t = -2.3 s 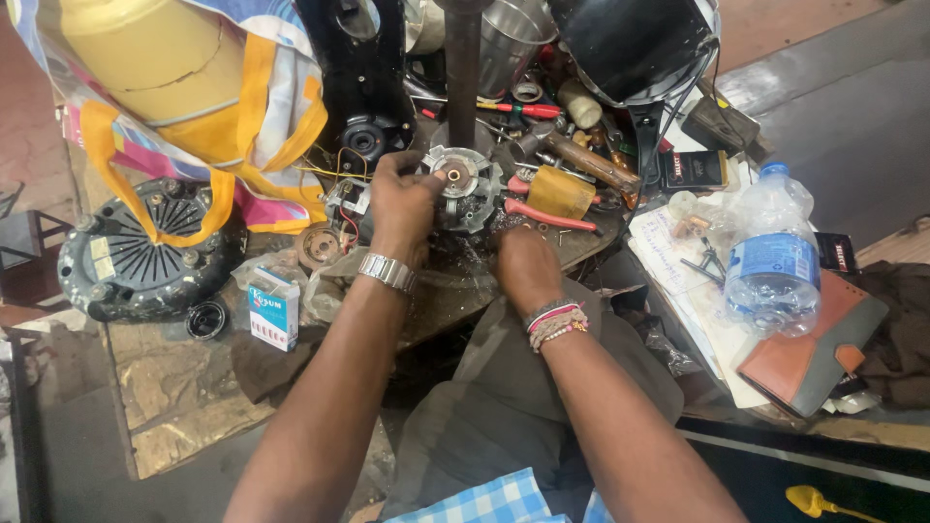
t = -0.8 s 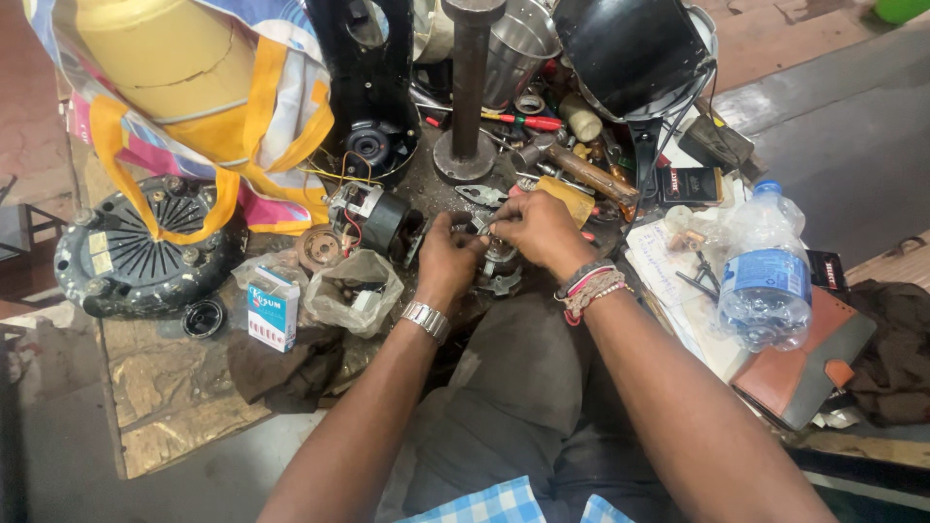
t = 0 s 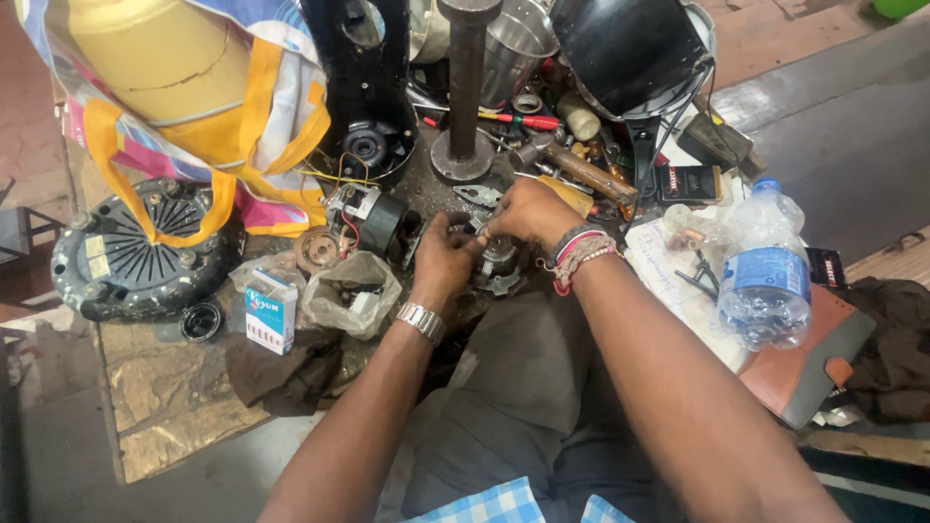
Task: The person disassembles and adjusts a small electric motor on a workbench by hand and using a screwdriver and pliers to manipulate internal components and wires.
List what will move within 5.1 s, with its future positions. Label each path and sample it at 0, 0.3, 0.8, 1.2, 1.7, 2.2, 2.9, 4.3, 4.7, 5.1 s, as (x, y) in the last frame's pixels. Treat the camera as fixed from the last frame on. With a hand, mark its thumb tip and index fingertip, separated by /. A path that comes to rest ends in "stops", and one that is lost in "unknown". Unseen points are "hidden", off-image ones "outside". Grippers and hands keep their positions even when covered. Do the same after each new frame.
round metal motor end bracket: (497, 261) (498, 258) (499, 251) (502, 245) (499, 248) (501, 244) (502, 243) (489, 218) (486, 217) (500, 230)
left hand: (485, 238)/(468, 218) (483, 239)/(467, 218) (487, 243)/(461, 214) (515, 272)/(492, 231) (508, 271)/(498, 239) (506, 270)/(496, 250) (511, 273)/(491, 233) (451, 217)/(482, 210) (459, 230)/(484, 223) (465, 228)/(485, 231)
right hand: (490, 232)/(502, 224) (493, 226)/(494, 225) (551, 234)/(545, 225) (566, 249)/(568, 235) (549, 243)/(550, 226) (534, 262)/(511, 242) (534, 267)/(522, 248) (557, 228)/(558, 219) (529, 225)/(529, 218) (507, 237)/(512, 222)

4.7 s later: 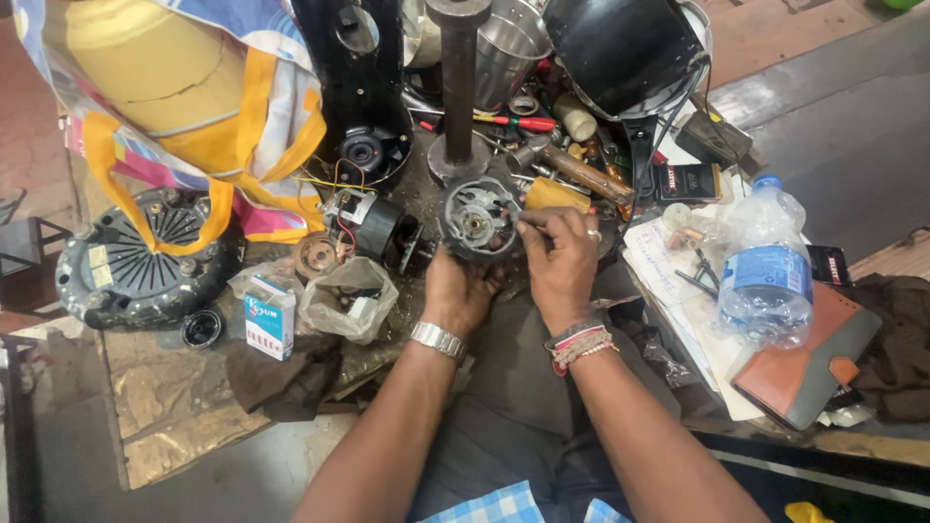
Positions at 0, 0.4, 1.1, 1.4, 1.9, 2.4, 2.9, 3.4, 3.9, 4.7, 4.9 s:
round metal motor end bracket: (481, 219) (495, 233) stops
right hand: (522, 227)/(522, 221) (502, 240)/(506, 225) (500, 240)/(508, 229) (500, 237)/(511, 228) (501, 247)/(503, 234) (503, 244)/(505, 227) (500, 243)/(505, 230) (502, 239)/(512, 225) (502, 232)/(512, 226) (518, 244)/(509, 229) (518, 243)/(511, 232)

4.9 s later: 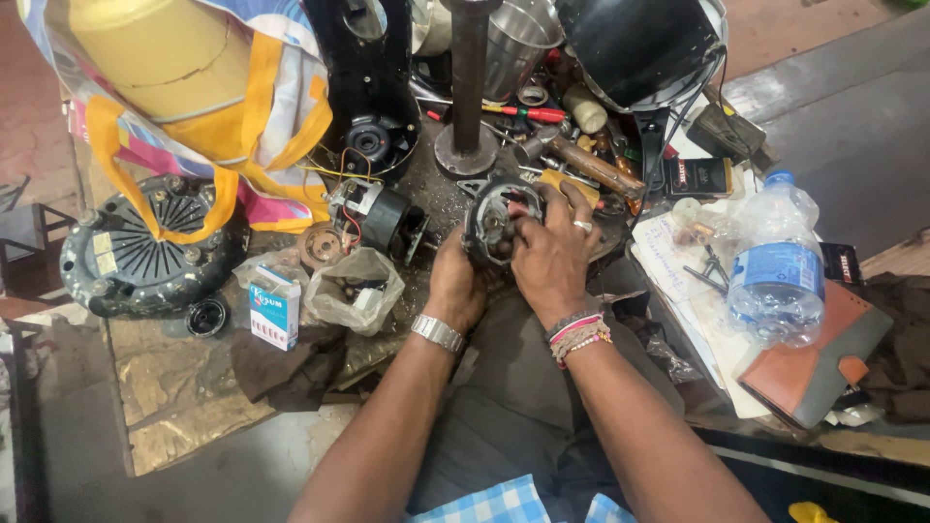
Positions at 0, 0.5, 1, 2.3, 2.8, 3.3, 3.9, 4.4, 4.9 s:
round metal motor end bracket: (501, 221) (503, 220) (501, 219) (498, 218) (499, 231) (492, 232) (500, 254) stops
left hand: (470, 224)/(491, 223) (472, 224)/(495, 216) (474, 220)/(496, 212) (491, 215)/(465, 209) (506, 253)/(482, 217) (480, 236)/(466, 220) (505, 226)/(505, 219) (505, 220)/(503, 215) (501, 218)/(498, 217)
right hand: (523, 234)/(516, 223) (519, 241)/(520, 223) (510, 233)/(525, 212) (595, 214)/(605, 205) (583, 252)/(586, 241) (574, 238)/(569, 228) (515, 222)/(531, 215) (514, 217)/(512, 215) (511, 220)/(509, 210)

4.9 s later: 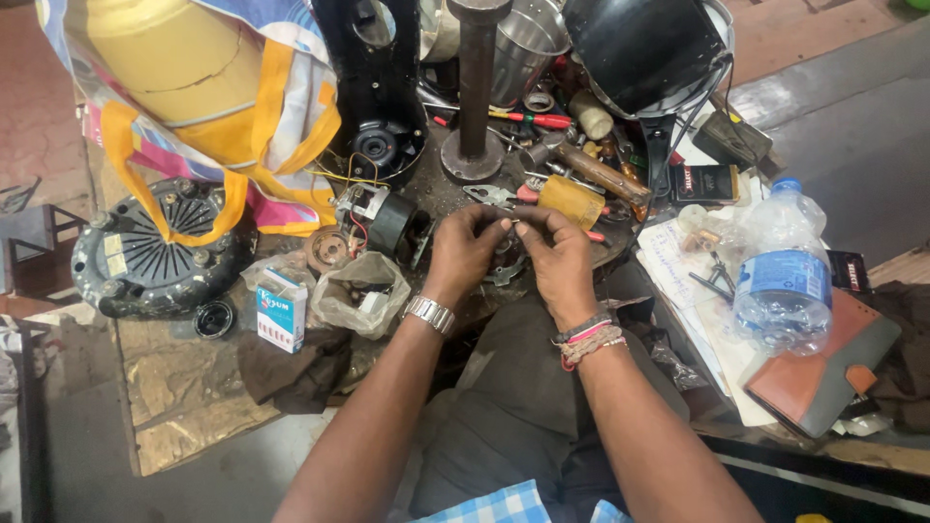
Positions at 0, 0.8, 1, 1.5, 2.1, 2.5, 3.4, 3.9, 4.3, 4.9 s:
round metal motor end bracket: (506, 259) (506, 259) (506, 259) (506, 259) (506, 259) (493, 237) (501, 243) (502, 262) (501, 250) (502, 247)
thin metal hand tool: (506, 212) (509, 214) (508, 213) (510, 213) (531, 212) (510, 215) (527, 219) (518, 220) stops
left hand: (508, 223)/(505, 222) (506, 222)/(502, 220) (504, 221)/(498, 219) (506, 221)/(500, 220) (494, 226)/(485, 226) (498, 279)/(499, 268) (491, 256)/(489, 244) (503, 232)/(500, 236) (490, 227)/(487, 210) (495, 227)/(487, 214)
right hand: (517, 225)/(516, 215) (517, 226)/(515, 218) (516, 225)/(516, 220) (518, 224)/(516, 217) (531, 221)/(534, 209) (518, 228)/(519, 216) (521, 246)/(506, 219) (517, 239)/(519, 226) (521, 239)/(528, 230) (523, 240)/(528, 230)

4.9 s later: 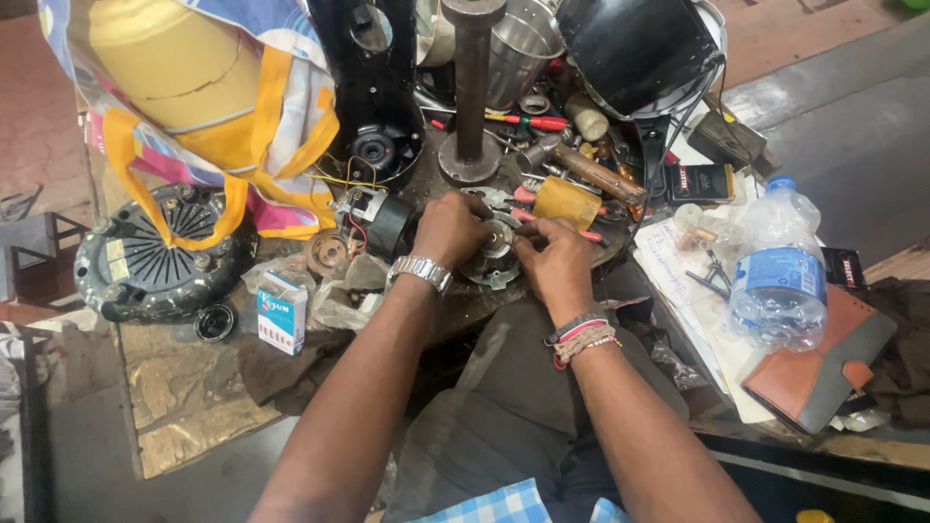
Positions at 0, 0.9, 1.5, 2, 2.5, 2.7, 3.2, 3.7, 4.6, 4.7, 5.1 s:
round metal motor end bracket: (497, 248) (506, 234) (499, 225) (505, 232) (507, 233) stops
thin metal hand tool: (510, 221) (536, 222) (566, 228) hidden hidden hidden hidden hidden hidden hidden hidden
left hand: (491, 229)/(483, 215) (496, 237)/(490, 212) (471, 226)/(485, 222) (485, 235)/(493, 227) (485, 237)/(496, 225) (486, 235)/(496, 225) (494, 227)/(499, 222) (491, 235)/(501, 226) (482, 237)/(495, 220) stops
right hand: (518, 241)/(523, 230) (560, 221)/(561, 218) (543, 220)/(549, 208) (506, 233)/(510, 218) (507, 234)/(510, 218) (506, 235)/(511, 222) (508, 229)/(522, 224) (507, 224)/(526, 222) (527, 241)/(523, 221) (528, 243)/(523, 221) (529, 241)/(520, 214)

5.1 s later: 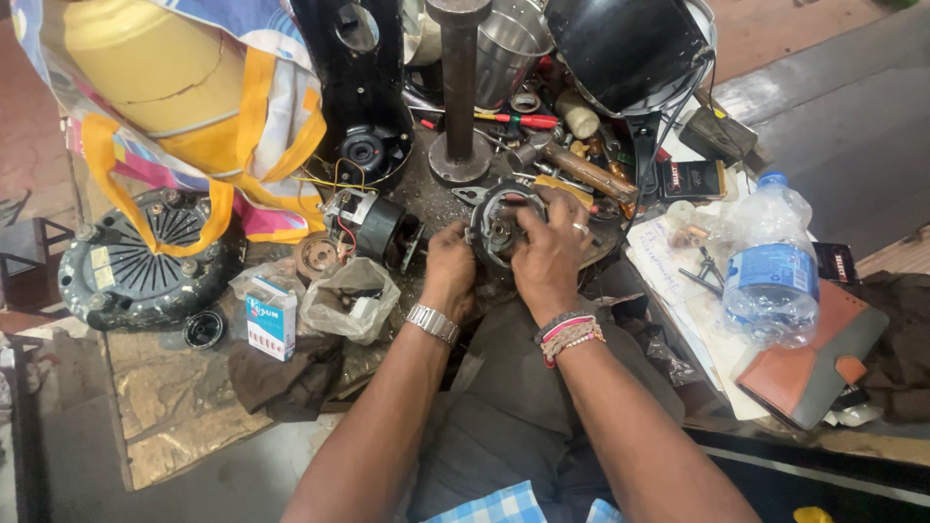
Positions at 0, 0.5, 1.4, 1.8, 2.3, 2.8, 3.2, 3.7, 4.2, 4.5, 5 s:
round metal motor end bracket: (504, 225) (506, 227) (491, 232) (490, 238) (492, 240) (490, 234) (491, 244) (492, 258) stops
left hand: (480, 240)/(492, 221) (479, 244)/(494, 227) (503, 259)/(489, 217) (494, 249)/(462, 203) (487, 263)/(469, 226) (494, 254)/(483, 239) (485, 243)/(474, 226) (494, 232)/(493, 230) (489, 216)/(478, 232) stops
right hand: (525, 240)/(516, 213) (522, 239)/(518, 223) (584, 251)/(580, 238) (580, 249)/(565, 234) (578, 248)/(564, 236) (558, 238)/(561, 227) (515, 229)/(515, 223) (503, 239)/(505, 229) stops

